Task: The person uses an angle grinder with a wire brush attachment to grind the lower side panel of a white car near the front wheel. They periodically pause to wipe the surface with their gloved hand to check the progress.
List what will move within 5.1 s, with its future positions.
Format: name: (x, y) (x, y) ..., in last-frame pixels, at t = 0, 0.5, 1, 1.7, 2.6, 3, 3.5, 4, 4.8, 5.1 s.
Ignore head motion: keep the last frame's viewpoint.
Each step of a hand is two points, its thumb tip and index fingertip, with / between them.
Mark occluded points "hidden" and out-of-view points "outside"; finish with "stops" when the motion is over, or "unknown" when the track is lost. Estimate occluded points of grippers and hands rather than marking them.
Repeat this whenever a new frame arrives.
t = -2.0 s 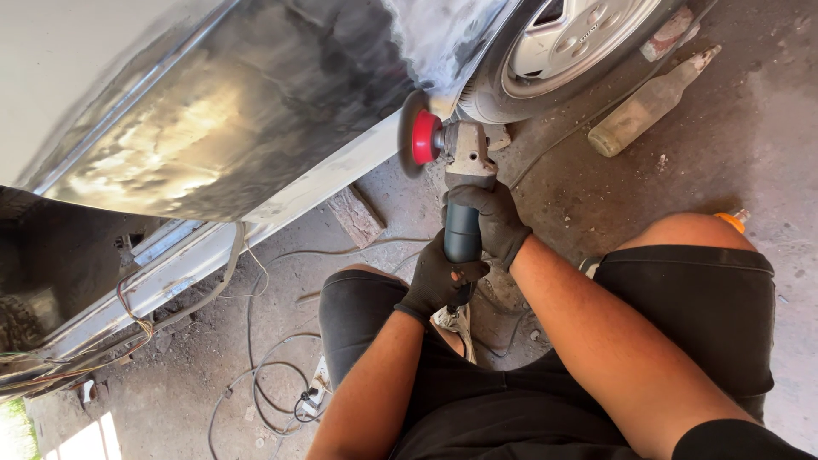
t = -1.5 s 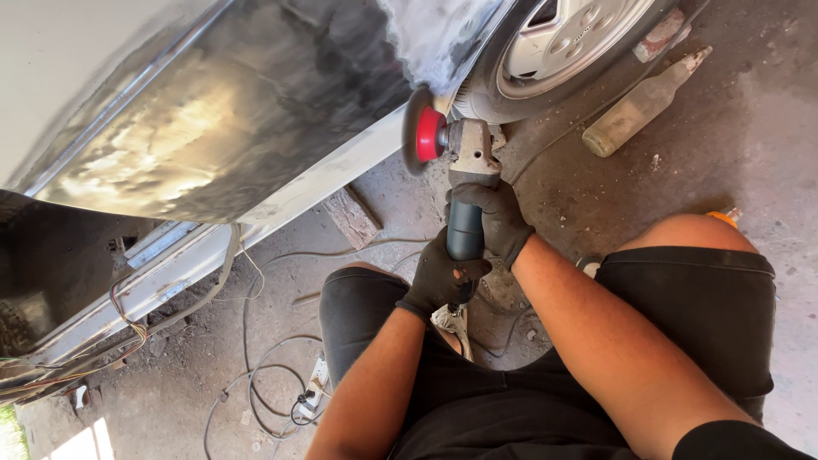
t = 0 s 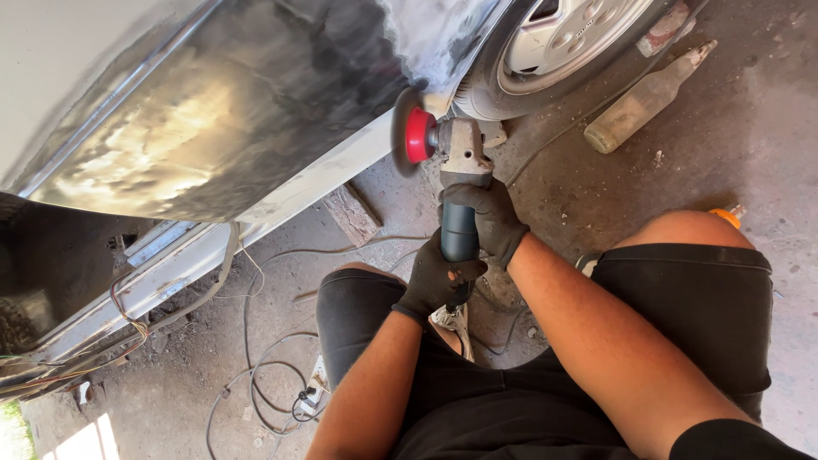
angle grinder with red attachment: (463, 178) (472, 175) (475, 174) (477, 174) (479, 172) (480, 172) (482, 173) (482, 172) (491, 171) (500, 170)
left hand: (489, 266)/(468, 244) (498, 265)/(474, 240) (500, 263)/(476, 237) (498, 262)/(480, 240) (503, 264)/(480, 240) (502, 263)/(481, 236) (498, 260)/(481, 240) (509, 261)/(484, 239) (507, 250)/(488, 236) (507, 261)/(493, 238)
right hand: (448, 197)/(443, 191) (460, 195)/(443, 181) (461, 190)/(452, 178) (459, 189)/(459, 179) (460, 189)/(461, 182) (462, 188)/(463, 182) (464, 187)/(465, 181) (465, 186)/(466, 183) (471, 187)/(474, 186) (484, 184)/(478, 183)

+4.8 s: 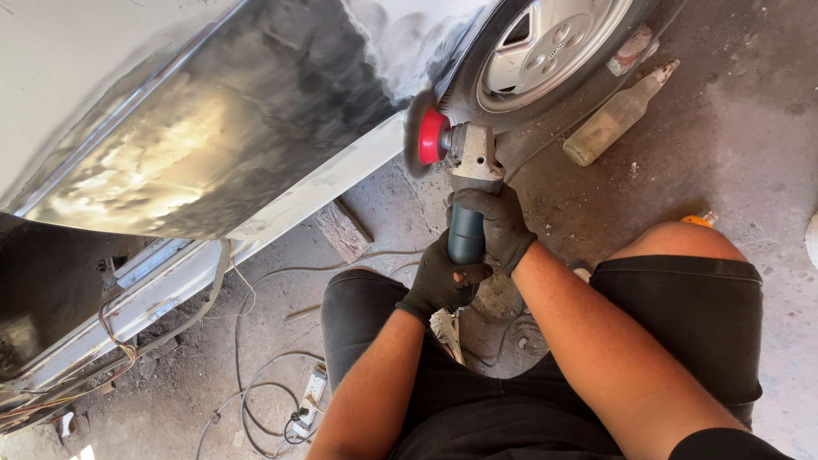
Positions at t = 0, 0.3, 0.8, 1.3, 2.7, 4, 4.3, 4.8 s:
left hand: (491, 257)/(474, 245) (493, 269)/(479, 247) (485, 278)/(465, 256) (493, 264)/(471, 247) (494, 273)/(474, 249) (496, 272)/(472, 250) (492, 274)/(470, 252) (494, 266)/(473, 247)
right hand: (456, 198)/(458, 197) (467, 195)/(462, 195) (445, 205)/(444, 206) (455, 192)/(448, 196) (469, 200)/(446, 197) (471, 201)/(445, 203) (472, 204)/(446, 201) (482, 206)/(449, 196)

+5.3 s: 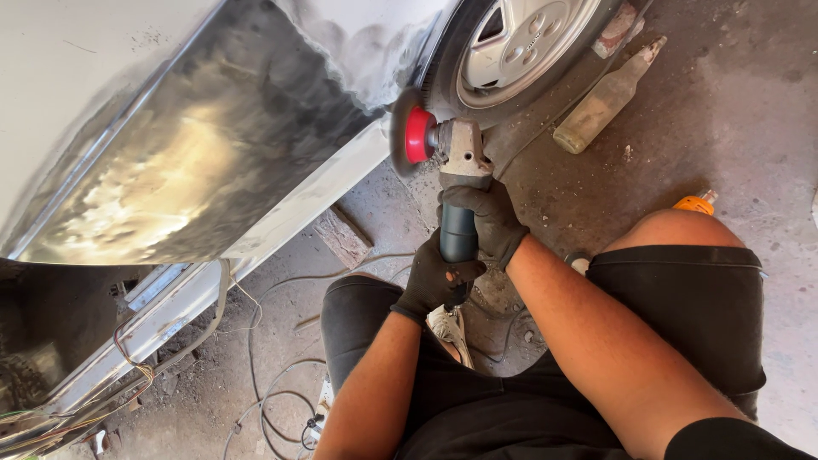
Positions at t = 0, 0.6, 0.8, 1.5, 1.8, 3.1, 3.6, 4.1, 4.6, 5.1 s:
angle grinder with red attachment: (463, 180) (466, 175) (467, 173) (452, 185) (448, 188) (459, 179) stops
left hand: (491, 261)/(470, 246) (497, 253)/(473, 241) (484, 262)/(470, 240) (481, 267)/(461, 250) (477, 272)/(456, 248) (476, 263)/(458, 243) (485, 255)/(464, 236) (489, 253)/(465, 239) (482, 265)/(460, 245) (483, 263)/(459, 240)
right hand: (465, 196)/(444, 190) (452, 191)/(448, 185) (449, 190)/(449, 184) (438, 203)/(439, 191) (432, 206)/(430, 191) (441, 197)/(433, 196) (448, 189)/(438, 184) (444, 194)/(436, 188) (448, 195)/(435, 194) (461, 189)/(437, 184)

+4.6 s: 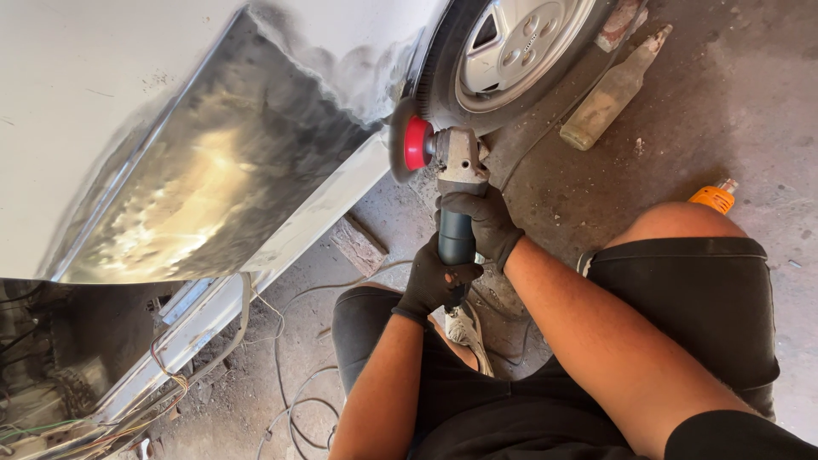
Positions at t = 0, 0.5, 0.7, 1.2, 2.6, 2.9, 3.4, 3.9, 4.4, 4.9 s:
angle grinder with red attachment: (460, 187) (463, 181) (462, 185) (470, 217) (640, 143) (668, 137) (663, 138) (657, 137) (650, 142) (544, 193)
left hand: (487, 267)/(465, 248) (487, 265)/(463, 243) (487, 269)/(465, 249) (508, 306)/(494, 280) (427, 88)/(416, 103) (489, 158)/(478, 168) (474, 150)/(464, 149) (456, 145)/(417, 122) (457, 146)/(449, 161) (572, 292)/(522, 231)
right hand: (448, 200)/(436, 199) (460, 193)/(437, 190) (447, 203)/(440, 200) (452, 225)/(460, 224) (634, 124)/(636, 126) (670, 119)/(660, 134) (661, 121)/(659, 123) (655, 119)/(656, 120) (651, 124)/(657, 122) (505, 194)/(540, 163)

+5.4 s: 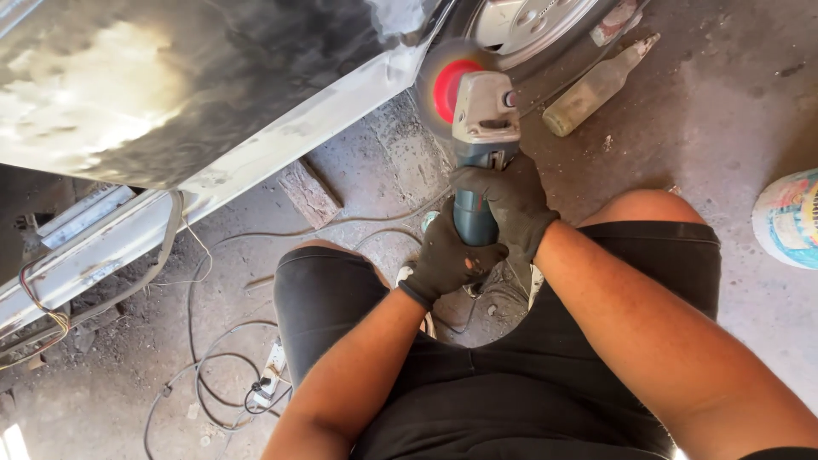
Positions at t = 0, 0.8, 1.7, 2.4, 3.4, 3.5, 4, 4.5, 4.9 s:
angle grinder with red attachment: (481, 156) (478, 132) (475, 133) (473, 133) (478, 133) (478, 139) (478, 145) (477, 138) (480, 124)
left hand: (507, 246)/(470, 209) (507, 228)/(469, 188) (495, 231)/(471, 195) (496, 231)/(472, 192) (500, 230)/(477, 192) (500, 234)/(482, 202) (504, 240)/(484, 206) (501, 234)/(478, 201) (499, 227)/(472, 190)
right hand: (468, 155)/(460, 157) (457, 143)/(459, 142) (449, 149)/(460, 142) (447, 151)/(460, 143) (453, 148)/(463, 141) (453, 153)/(465, 149) (454, 162)/(465, 156) (453, 156)/(465, 151) (453, 148)/(462, 137)

